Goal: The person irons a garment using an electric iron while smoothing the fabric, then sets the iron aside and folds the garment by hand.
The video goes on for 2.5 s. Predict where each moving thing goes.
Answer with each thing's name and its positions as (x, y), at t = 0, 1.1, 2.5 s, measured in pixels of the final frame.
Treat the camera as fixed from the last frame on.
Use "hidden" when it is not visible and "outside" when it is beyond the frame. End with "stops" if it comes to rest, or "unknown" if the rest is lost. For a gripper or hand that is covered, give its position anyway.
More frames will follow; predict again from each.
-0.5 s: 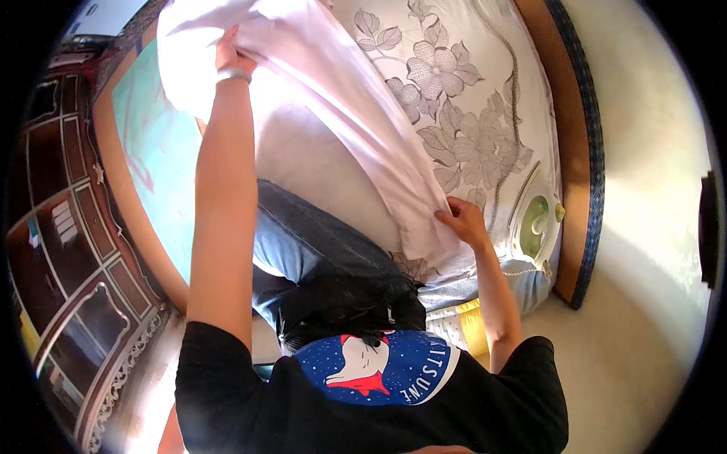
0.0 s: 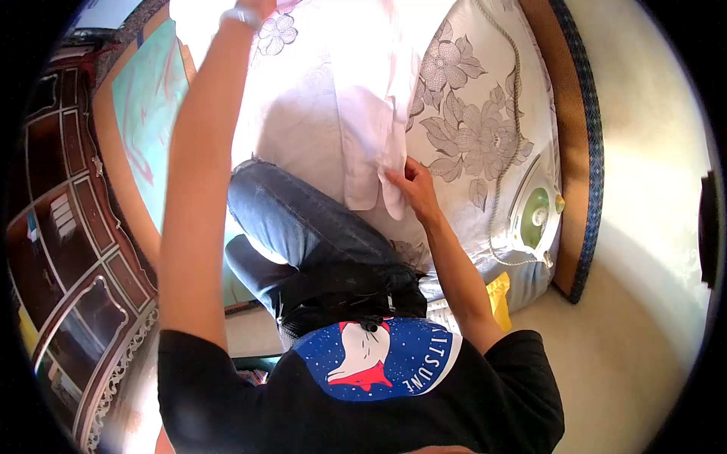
pale pink garment: hidden (362, 93) (341, 96)

